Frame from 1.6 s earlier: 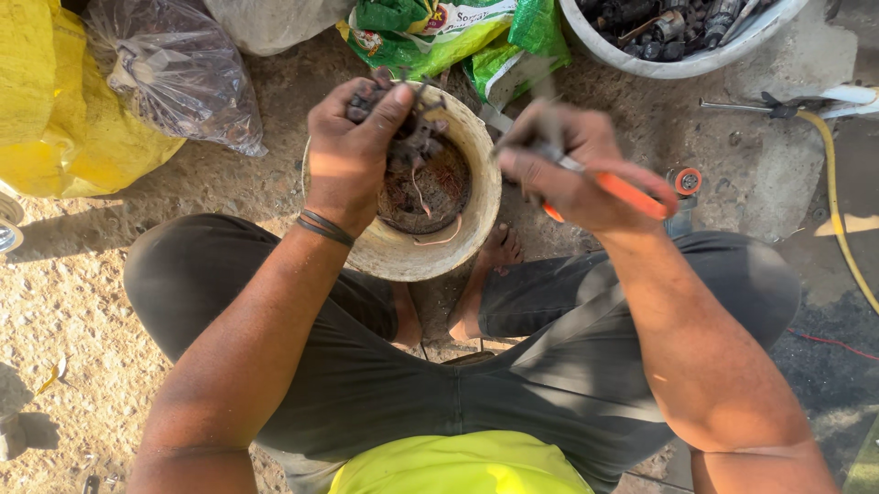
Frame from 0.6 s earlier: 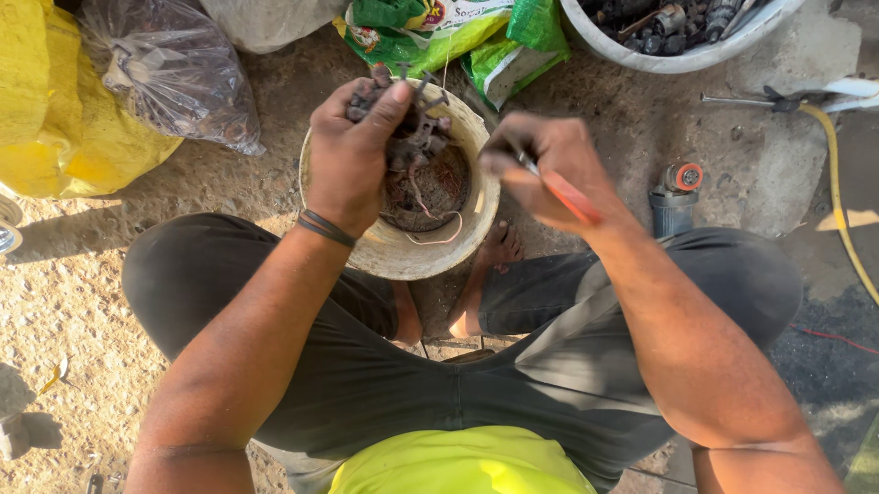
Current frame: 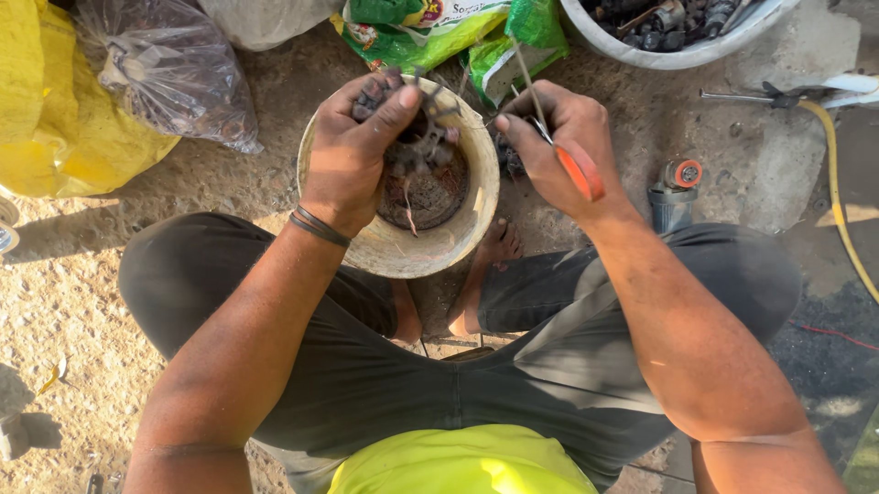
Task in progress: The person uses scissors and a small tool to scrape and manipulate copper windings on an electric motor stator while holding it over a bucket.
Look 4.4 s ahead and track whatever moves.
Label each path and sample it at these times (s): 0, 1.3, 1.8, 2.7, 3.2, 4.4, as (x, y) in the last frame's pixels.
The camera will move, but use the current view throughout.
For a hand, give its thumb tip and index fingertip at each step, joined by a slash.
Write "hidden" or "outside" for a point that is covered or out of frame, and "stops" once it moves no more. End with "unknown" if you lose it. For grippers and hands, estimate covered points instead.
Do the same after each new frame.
orange-handled scissors: (552, 140) (541, 157) (539, 161) (529, 163) (572, 145) (569, 161)
left hand: (411, 97)/(417, 94) (438, 117)/(433, 117) (408, 97)/(415, 99) (425, 106)/(425, 108) (419, 102)/(414, 104) (410, 92)/(409, 93)
right hand: (501, 124)/(508, 125) (481, 141)/(484, 138) (489, 147)/(501, 157) (472, 151)/(476, 150) (507, 118)/(514, 130) (497, 152)/(501, 151)

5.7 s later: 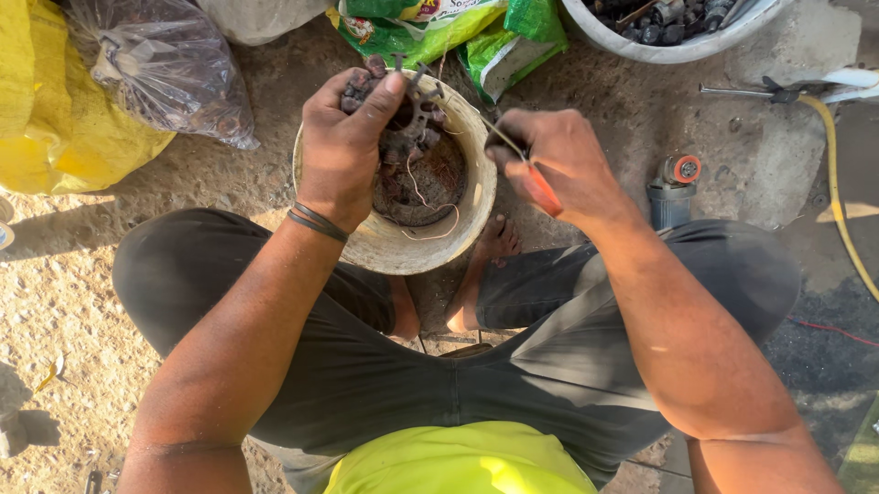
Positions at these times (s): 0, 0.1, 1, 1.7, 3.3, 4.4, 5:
motor stator with copper windings: (398, 113) (398, 119) (389, 105) (176, 306) (169, 386) stops
orange-handled scissors: (527, 165) (525, 151) (542, 130) (584, 127) (580, 153) (476, 226) (441, 265)
loose strand of copper wire: hidden hidden hidden hidden (477, 154) hidden (374, 188)
left hand: (393, 84)/(400, 88) (398, 87)/(405, 87) (385, 69)/(387, 84) (164, 254)/(148, 251) (422, 215)/(429, 213) (279, 199)/(321, 208) (351, 197)/(357, 179)
right hand: (486, 149)/(498, 156) (482, 134)/(482, 131) (481, 117)/(483, 116) (523, 100)/(513, 102) (493, 118)/(489, 108) (424, 198)/(424, 194) (431, 265)/(415, 245)

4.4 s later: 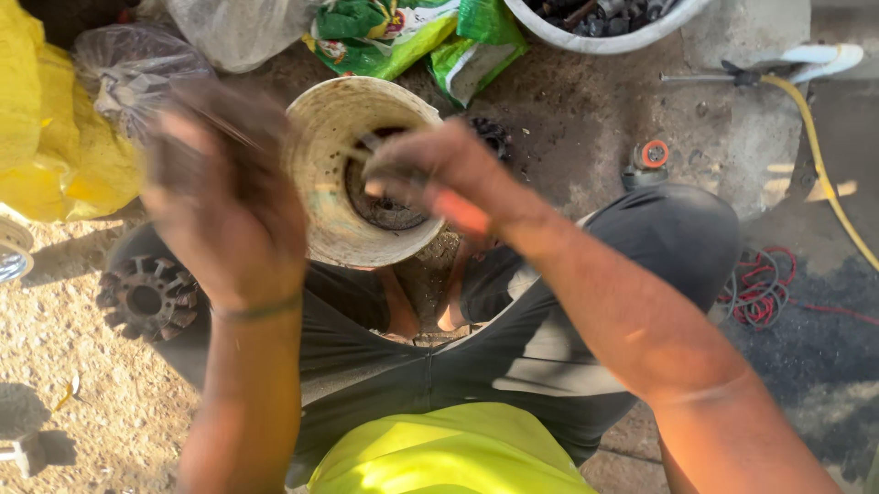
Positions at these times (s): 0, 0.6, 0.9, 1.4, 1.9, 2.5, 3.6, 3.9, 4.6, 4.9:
motor stator with copper windings: (146, 298) (146, 298) (146, 298) (146, 298) (146, 298) (146, 313) (353, 139) stops
orange-handled scissors: (429, 195) (399, 234) (434, 203) (429, 174) (450, 181) (410, 204) (462, 139) (471, 138) (482, 154) (493, 137)
loose strand of copper wire: hidden (330, 162) (369, 206) (364, 173) (409, 155) hidden hidden hidden hidden hidden
left hand: (224, 150)/(262, 159) (306, 167)/(311, 152) (357, 188)/(368, 207) (331, 154)/(342, 156) (323, 186)/(303, 165) (183, 295)/(116, 297) (363, 116)/(356, 98) (378, 119)/(358, 97) (376, 107)/(352, 90) (371, 116)/(360, 101)
right hand: (378, 171)/(378, 168) (391, 235)/(373, 215) (380, 208)/(400, 188) (373, 158)/(379, 142) (396, 177)/(406, 148) (365, 197)/(352, 173) (423, 125)/(420, 124) (431, 125)/(431, 129) (429, 146)/(439, 143) (440, 122)/(451, 124)

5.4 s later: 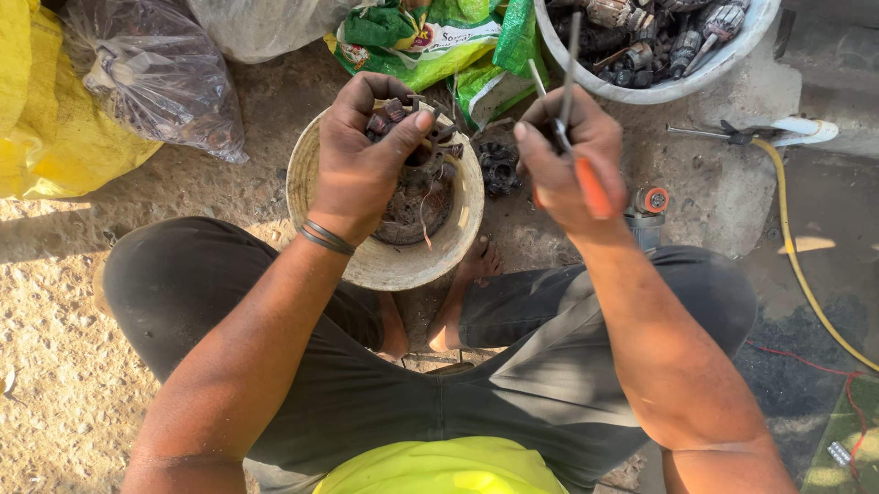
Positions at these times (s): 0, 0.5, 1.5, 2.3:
orange-handled scissors: (570, 148) (581, 129) (523, 188) (540, 155)
left hand: (423, 113)/(406, 99) (414, 108)/(402, 91) (433, 127)/(413, 99) (443, 137)/(429, 109)
right hand: (516, 130)/(526, 135) (539, 112)/(553, 115) (476, 168)/(484, 164) (496, 148)/(491, 120)

